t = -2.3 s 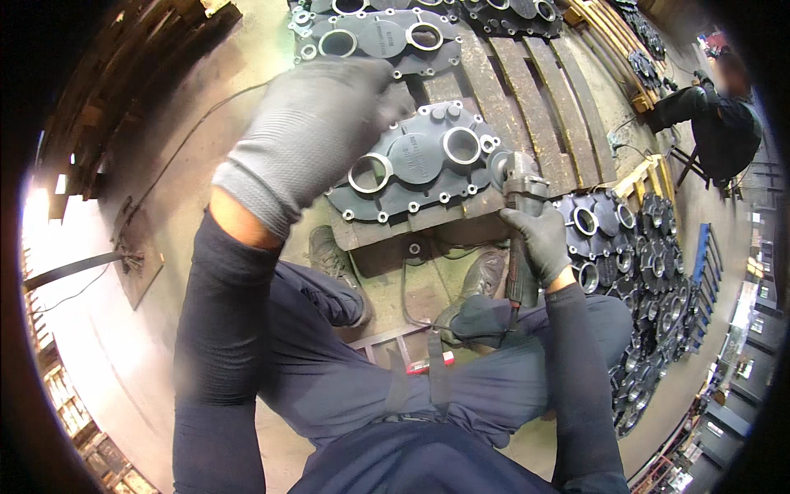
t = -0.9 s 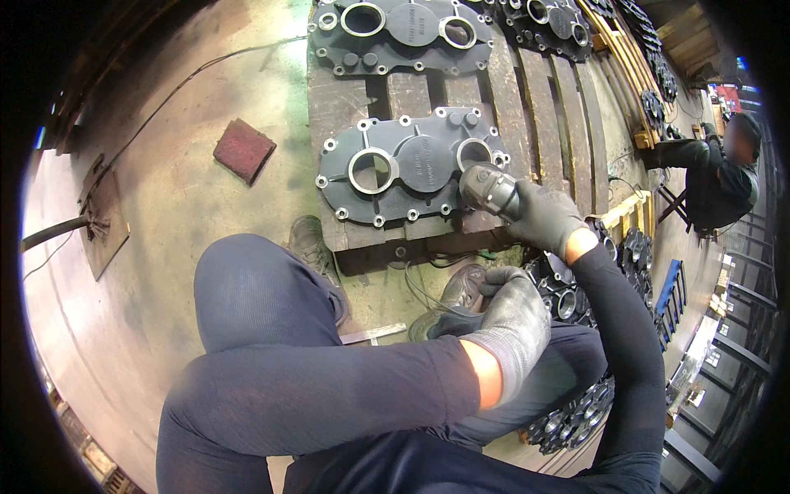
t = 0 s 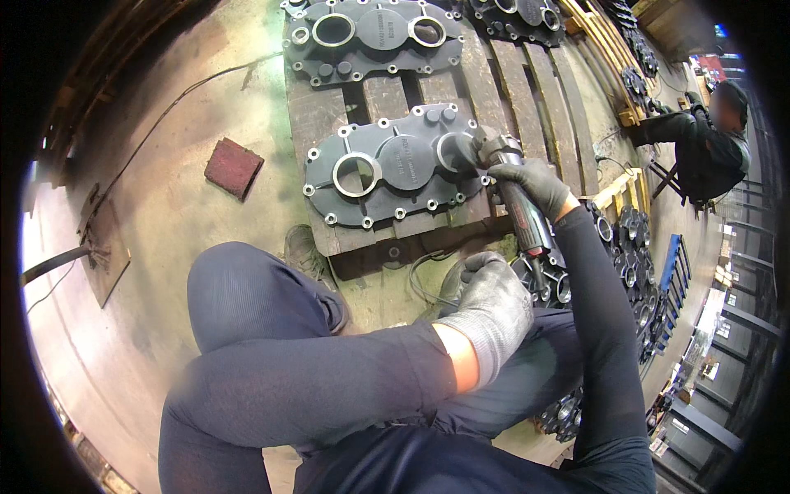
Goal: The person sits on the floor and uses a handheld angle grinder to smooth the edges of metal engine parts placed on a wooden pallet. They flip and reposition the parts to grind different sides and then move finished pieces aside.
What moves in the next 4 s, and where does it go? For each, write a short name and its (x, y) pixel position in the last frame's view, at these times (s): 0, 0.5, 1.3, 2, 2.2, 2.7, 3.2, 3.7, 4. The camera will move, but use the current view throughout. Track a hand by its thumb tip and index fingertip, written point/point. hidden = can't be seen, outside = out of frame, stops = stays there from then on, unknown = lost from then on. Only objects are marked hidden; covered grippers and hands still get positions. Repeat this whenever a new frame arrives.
angle grinder: (516, 195) (476, 231) (534, 195) (519, 179) (535, 191) (531, 187) (532, 203) (537, 213) (534, 217)
left hand: (491, 316)/(488, 304) (480, 323)/(480, 313) (481, 311)/(474, 300) (481, 309)/(475, 301) (481, 312)/(475, 303) (475, 308)/(472, 296) (473, 305)/(468, 296) (477, 289)/(470, 281) (475, 288)/(467, 280)
right hand: (494, 173)/(493, 180) (469, 216)/(460, 218) (509, 183)/(525, 172) (518, 192)/(523, 172) (531, 203)/(539, 183) (504, 167)/(507, 170) (512, 176)/(509, 185) (536, 195)/(526, 195) (518, 193)/(525, 184)

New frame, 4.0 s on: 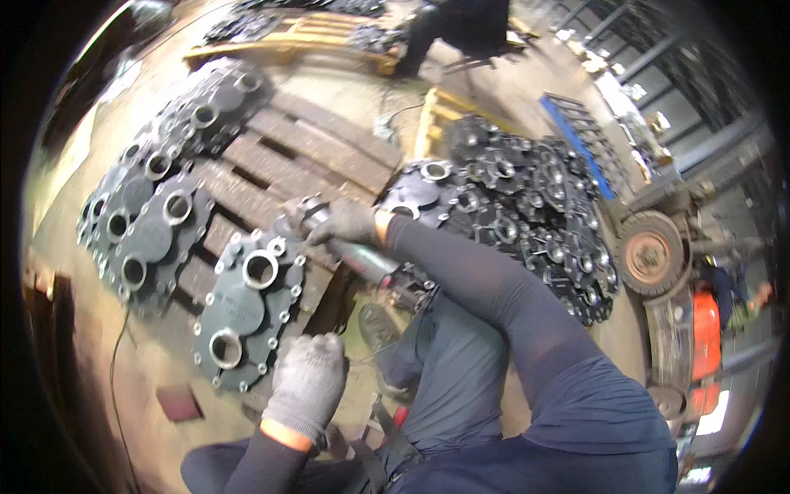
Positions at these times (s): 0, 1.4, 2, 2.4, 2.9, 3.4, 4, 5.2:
angle grinder: (352, 249) (363, 233) (265, 325) (249, 334) (245, 339) (270, 332) (304, 348) (288, 368)
left hand: (336, 357)/(329, 355) (359, 373)/(353, 363) (359, 376)/(354, 358) (344, 370)/(344, 346) (334, 368)/(333, 344) (346, 367)/(343, 344) (351, 372)/(354, 365) (343, 382)/(337, 373)
right hand: (318, 251)/(324, 234) (332, 241)/(338, 229) (254, 343)/(261, 323) (230, 345)/(243, 336) (239, 362)/(236, 335) (288, 349)/(269, 320) (299, 367)/(300, 348) (294, 387)/(279, 356)

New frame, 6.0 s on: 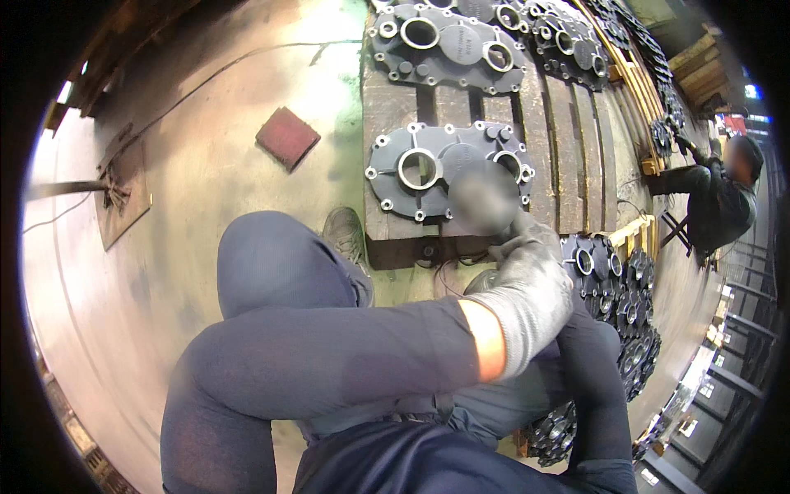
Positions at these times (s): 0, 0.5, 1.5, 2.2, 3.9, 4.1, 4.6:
angle grinder: (500, 225) (622, 239) (642, 260) (644, 260) (619, 247) (587, 237) (541, 222)
gray oval metal gearbox cover: (449, 169) (449, 169) (444, 165) (470, 154) (450, 161) stops
left hand: (525, 305)/(523, 295) (465, 246)/(462, 236) (464, 198)/(480, 165) (470, 178)/(509, 172) (511, 134)/(514, 114) (516, 210)/(511, 196) (500, 316)/(497, 303)
right hand: (493, 238)/(503, 216) (638, 219)/(619, 211) (680, 239)/(655, 219) (676, 239)/(657, 223) (633, 220)/(614, 214) (585, 212)/(579, 208) (528, 199)/(528, 203)

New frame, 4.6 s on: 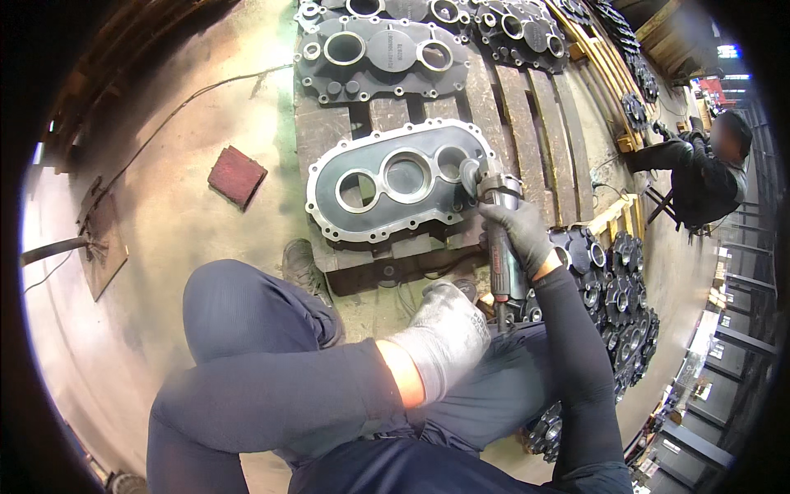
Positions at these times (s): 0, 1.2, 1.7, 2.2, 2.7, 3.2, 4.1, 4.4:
angle grinder: (501, 231) (476, 202) (500, 197) (470, 196) (455, 186) (441, 189) (443, 185) (418, 193)
left hand: (454, 344)/(451, 329) (460, 340)/(457, 332) (463, 346)/(464, 336) (464, 341)/(467, 329) (461, 343)/(464, 330) (462, 351)/(473, 320) (470, 339)/(479, 313) (462, 338)/(472, 311)
right hand: (483, 208)/(486, 211) (456, 190)/(472, 183) (478, 197)/(498, 182) (449, 186)/(455, 186) (432, 186)/(432, 178) (420, 205)/(434, 182) (419, 195)/(428, 182) (398, 199)/(410, 197)

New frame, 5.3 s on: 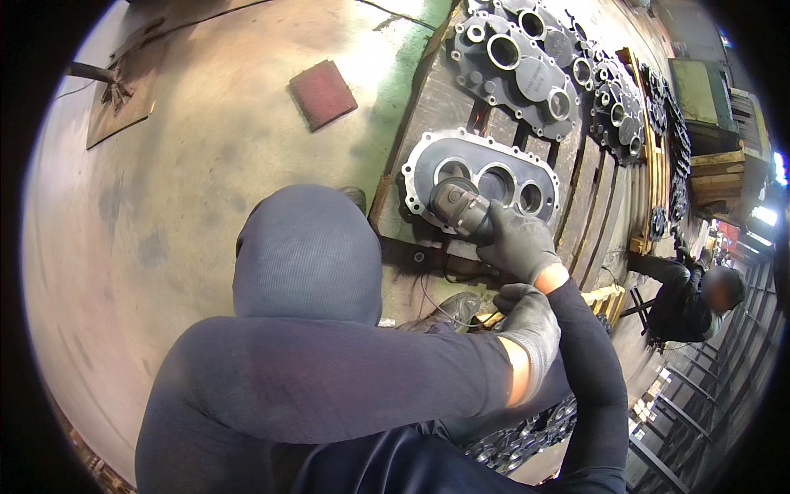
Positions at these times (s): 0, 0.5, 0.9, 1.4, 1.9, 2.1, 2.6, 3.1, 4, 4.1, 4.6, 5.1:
angle grinder: (486, 225) (514, 226) (515, 229) (523, 241) (550, 243) (545, 247) (544, 244) (550, 252) (559, 257) (557, 252) (545, 278) (568, 296)
left hand: (508, 350)/(514, 332) (504, 329)/(507, 321) (502, 345)/(502, 338) (501, 359)/(509, 345) (506, 354)/(506, 344) (506, 352)/(502, 344) (502, 353)/(505, 342) (504, 349)/(500, 343) (504, 340)/(501, 331) (503, 341)/(501, 330) (508, 338)/(505, 330) (498, 344)/(496, 333)
right hand: (483, 249)/(493, 212) (515, 244)/(526, 212) (514, 245)/(525, 220) (524, 257)/(533, 225) (548, 256)/(556, 226) (544, 263)/(553, 232) (543, 256)/(553, 235) (549, 264)/(558, 243) (551, 244)/(549, 244) (549, 240)/(547, 241) (546, 255)/(534, 257) (564, 276)/(563, 275)

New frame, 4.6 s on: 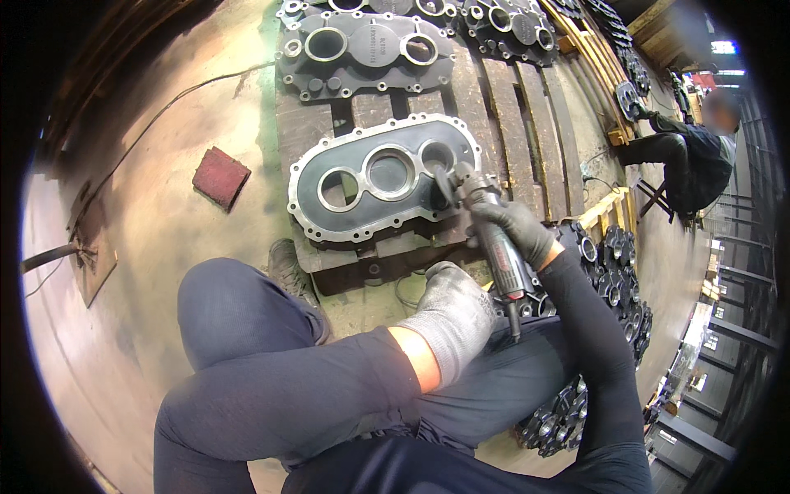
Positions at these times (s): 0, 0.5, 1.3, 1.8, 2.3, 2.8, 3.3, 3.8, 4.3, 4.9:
angle grinder: (491, 232) (536, 236) (500, 200) (475, 166) (437, 163) (380, 170) (353, 206) (382, 260) (427, 260) (454, 251)
left hand: (459, 322)/(459, 312) (448, 333)/(447, 320) (458, 319)/(459, 301) (449, 331)/(452, 317) (457, 333)/(458, 322) (475, 335)/(473, 326) (505, 332)/(505, 327) (502, 339)/(502, 335) (499, 335)/(496, 334) (485, 334)/(482, 329)
right hand: (474, 209)/(471, 217) (517, 218)/(520, 217) (480, 194)/(505, 186) (454, 165)/(482, 155) (416, 170)/(444, 150) (366, 187)/(389, 159) (347, 233)/(362, 194) (372, 286)/(387, 248) (412, 284)/(430, 248) (442, 274)/(465, 247)

